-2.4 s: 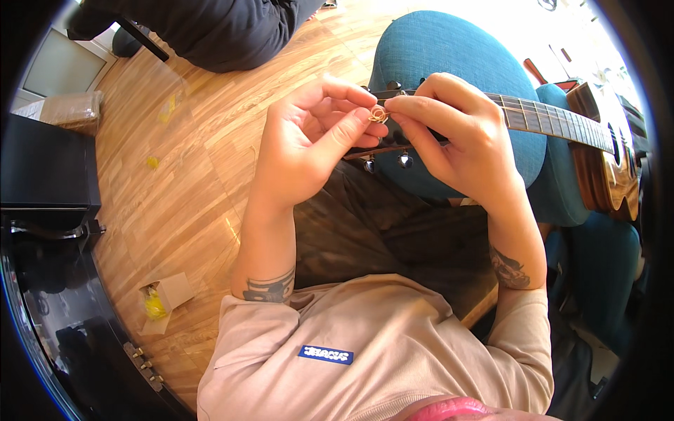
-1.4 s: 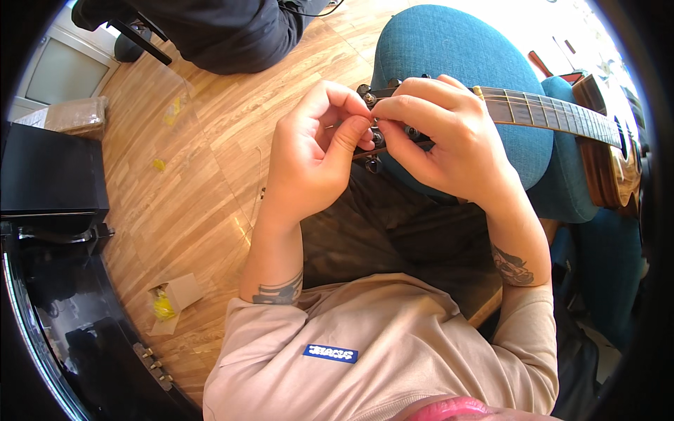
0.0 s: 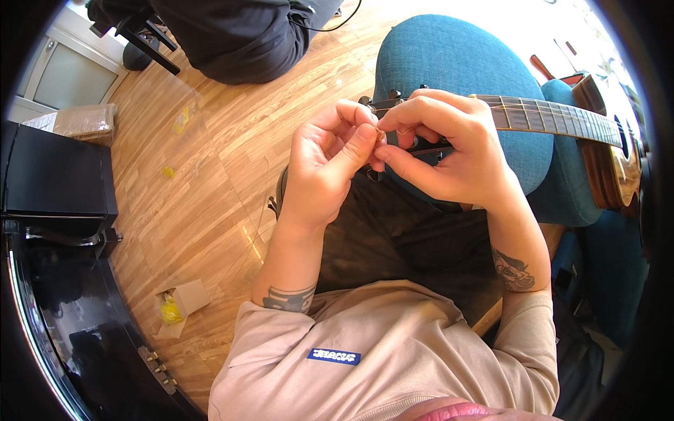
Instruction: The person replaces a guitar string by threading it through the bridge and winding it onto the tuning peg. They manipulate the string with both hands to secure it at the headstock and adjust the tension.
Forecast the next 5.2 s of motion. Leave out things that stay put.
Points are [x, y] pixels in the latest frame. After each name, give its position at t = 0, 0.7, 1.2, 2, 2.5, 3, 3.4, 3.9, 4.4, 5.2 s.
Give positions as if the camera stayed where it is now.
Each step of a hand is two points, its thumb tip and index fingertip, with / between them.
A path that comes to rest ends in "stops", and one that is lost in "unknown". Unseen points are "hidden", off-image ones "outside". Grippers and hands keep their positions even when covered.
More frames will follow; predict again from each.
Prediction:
bronze guitar string: [380, 134] [385, 134] [394, 120] [395, 154] [405, 139] [404, 135] [404, 152] [394, 165] [375, 164] [388, 165]
left hand: [370, 122]/[375, 124] [380, 127]/[384, 131] [392, 126]/[385, 127] [389, 145]/[385, 124] [403, 138]/[398, 130] [397, 144]/[397, 118] [387, 152]/[392, 141] [378, 162]/[382, 155] [359, 158]/[362, 154] [377, 162]/[373, 153]
right hand: [394, 145]/[394, 130] [400, 129]/[396, 125] [399, 125]/[402, 122] [404, 141]/[403, 132] [409, 135]/[415, 126] [416, 114]/[415, 104] [412, 149]/[409, 141] [411, 165]/[414, 151] [394, 170]/[387, 157] [399, 172]/[416, 170]

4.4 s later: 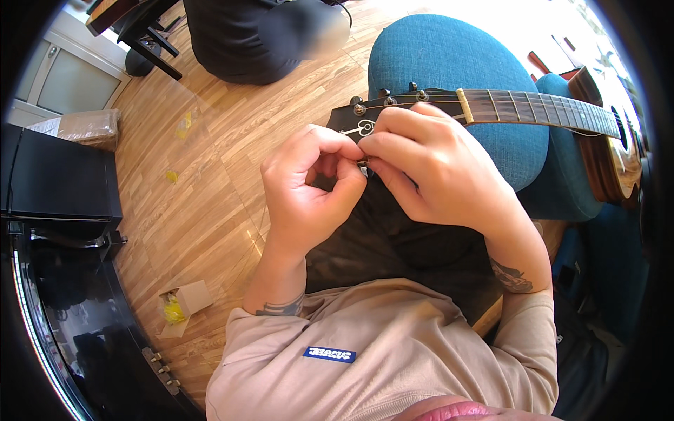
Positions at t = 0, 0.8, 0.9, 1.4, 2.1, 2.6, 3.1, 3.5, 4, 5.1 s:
bronze guitar string: [364, 161] [377, 161] [374, 163] [365, 172] [373, 143] [367, 194] [365, 169] [367, 167] [371, 176] [395, 163]
left hand: [350, 156]/[351, 152] [366, 159]/[361, 150] [372, 167]/[364, 152] [350, 180]/[350, 170] [367, 142]/[358, 133] [359, 188]/[338, 179] [367, 173]/[355, 166] [365, 172]/[363, 162] [364, 170]/[364, 171] [391, 175]/[385, 169]
right hand: [383, 167]/[375, 153] [387, 167]/[404, 164] [385, 174]/[405, 169] [381, 181]/[396, 177] [399, 196]/[415, 187] [390, 222]/[396, 218] [387, 182]/[375, 171] [383, 178]/[374, 172] [393, 188]/[382, 175] [417, 157]/[401, 157]

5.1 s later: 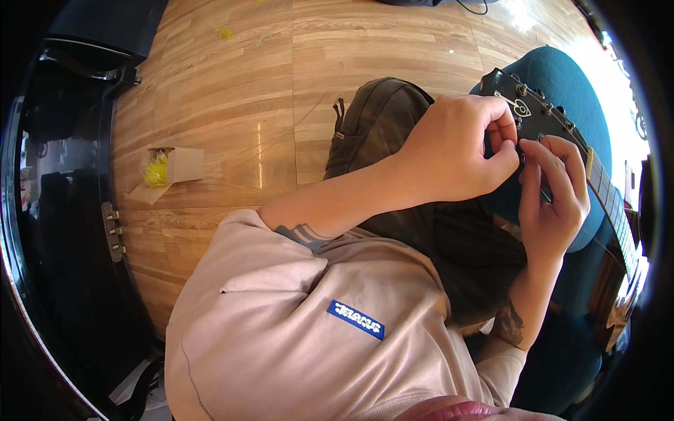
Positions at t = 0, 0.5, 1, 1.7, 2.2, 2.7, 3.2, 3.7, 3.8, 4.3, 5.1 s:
bronze guitar string: [518, 144] [517, 137] [501, 117] [504, 116] [504, 114] [506, 111] [506, 110] [515, 114] [516, 114] [514, 121] [518, 121]
left hand: [509, 151]/[504, 142] [504, 131]/[506, 126] [487, 110]/[479, 103] [491, 116]/[482, 107] [494, 118]/[485, 105] [497, 112]/[489, 98] [496, 115]/[494, 103] [496, 113]/[506, 106] [497, 114]/[503, 106] [499, 117]/[506, 115] [498, 116]/[497, 103]
right hand: [536, 154]/[530, 143] [522, 149]/[537, 132] [518, 133]/[521, 123] [518, 132]/[519, 120] [519, 130]/[517, 121] [521, 125]/[523, 120] [523, 120]/[525, 119] [521, 122]/[526, 113] [522, 125]/[527, 114] [533, 122]/[537, 109] [531, 145]/[533, 136]

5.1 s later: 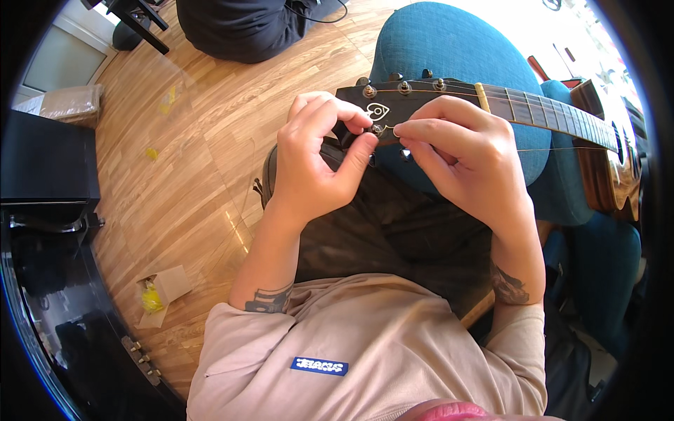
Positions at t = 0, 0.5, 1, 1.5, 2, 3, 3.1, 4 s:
bronze guitar string: [391, 128] [388, 138] [397, 143] [442, 143] [438, 95] [454, 100] [449, 103] [452, 106]
left hand: [372, 135]/[363, 125] [378, 141]/[372, 123] [382, 144]/[386, 132] [365, 132]/[366, 130] [372, 127]/[369, 126] [423, 100]/[420, 96] [423, 102]/[420, 99] [437, 109]/[439, 105]
right hand: [414, 142]/[410, 134] [404, 144]/[399, 132] [413, 156]/[411, 145] [487, 162]/[484, 145] [495, 104]/[513, 80] [388, 198]/[395, 193] [383, 195]/[390, 189] [367, 163]/[357, 171]

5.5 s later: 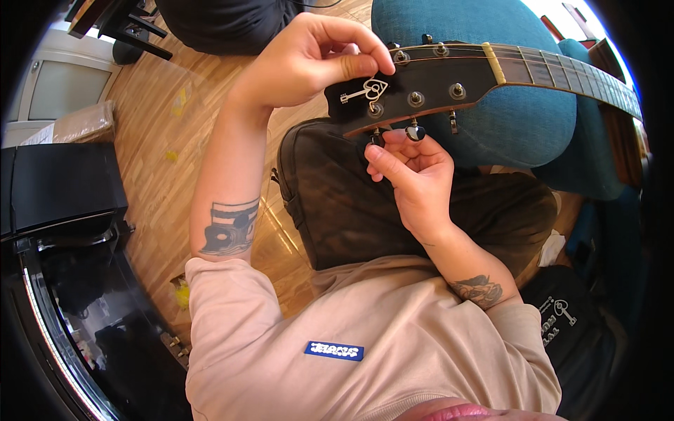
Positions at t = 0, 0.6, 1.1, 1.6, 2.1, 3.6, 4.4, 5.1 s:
bronze guitar string: [421, 60] [426, 60] [429, 67] [431, 70] [431, 68] [425, 66] stops
left hand: [380, 68]/[387, 68] [374, 84]/[376, 84] [363, 82]/[384, 71] [350, 95]/[389, 79] [356, 112]/[392, 72] [360, 112]/[373, 85] [356, 110]/[370, 92] [357, 111]/[366, 102]
right hand: [373, 153]/[382, 134] [369, 154]/[378, 134] [365, 153]/[375, 133] [371, 152]/[378, 135] [389, 145]/[383, 135] [371, 148]/[371, 142] [378, 146]/[374, 137] [369, 148]/[378, 132]

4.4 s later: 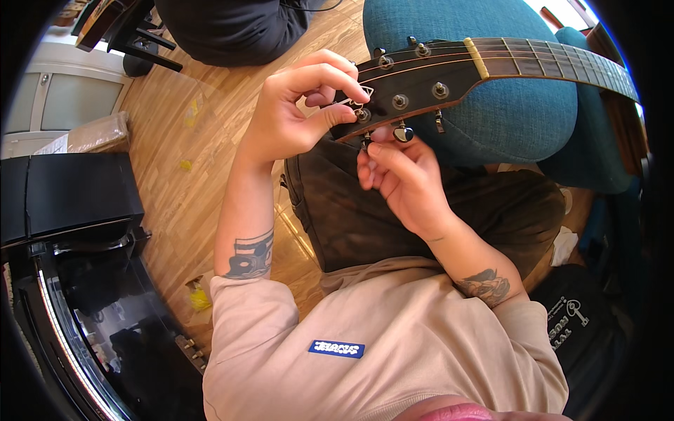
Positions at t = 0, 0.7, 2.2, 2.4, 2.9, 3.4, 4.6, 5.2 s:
left hand: [352, 116]/[363, 99] [352, 117]/[360, 109] [354, 124]/[351, 94] [356, 124]/[351, 96] [343, 126]/[346, 97] [339, 129]/[346, 98] [341, 128]/[352, 97] [342, 129]/[354, 98]
right hand: [376, 150]/[372, 141] [367, 153]/[375, 136] [380, 137]/[352, 153] [382, 137]/[357, 156] [382, 132]/[363, 152] [359, 141]/[357, 161] [379, 132]/[356, 152] [369, 137]/[359, 154]

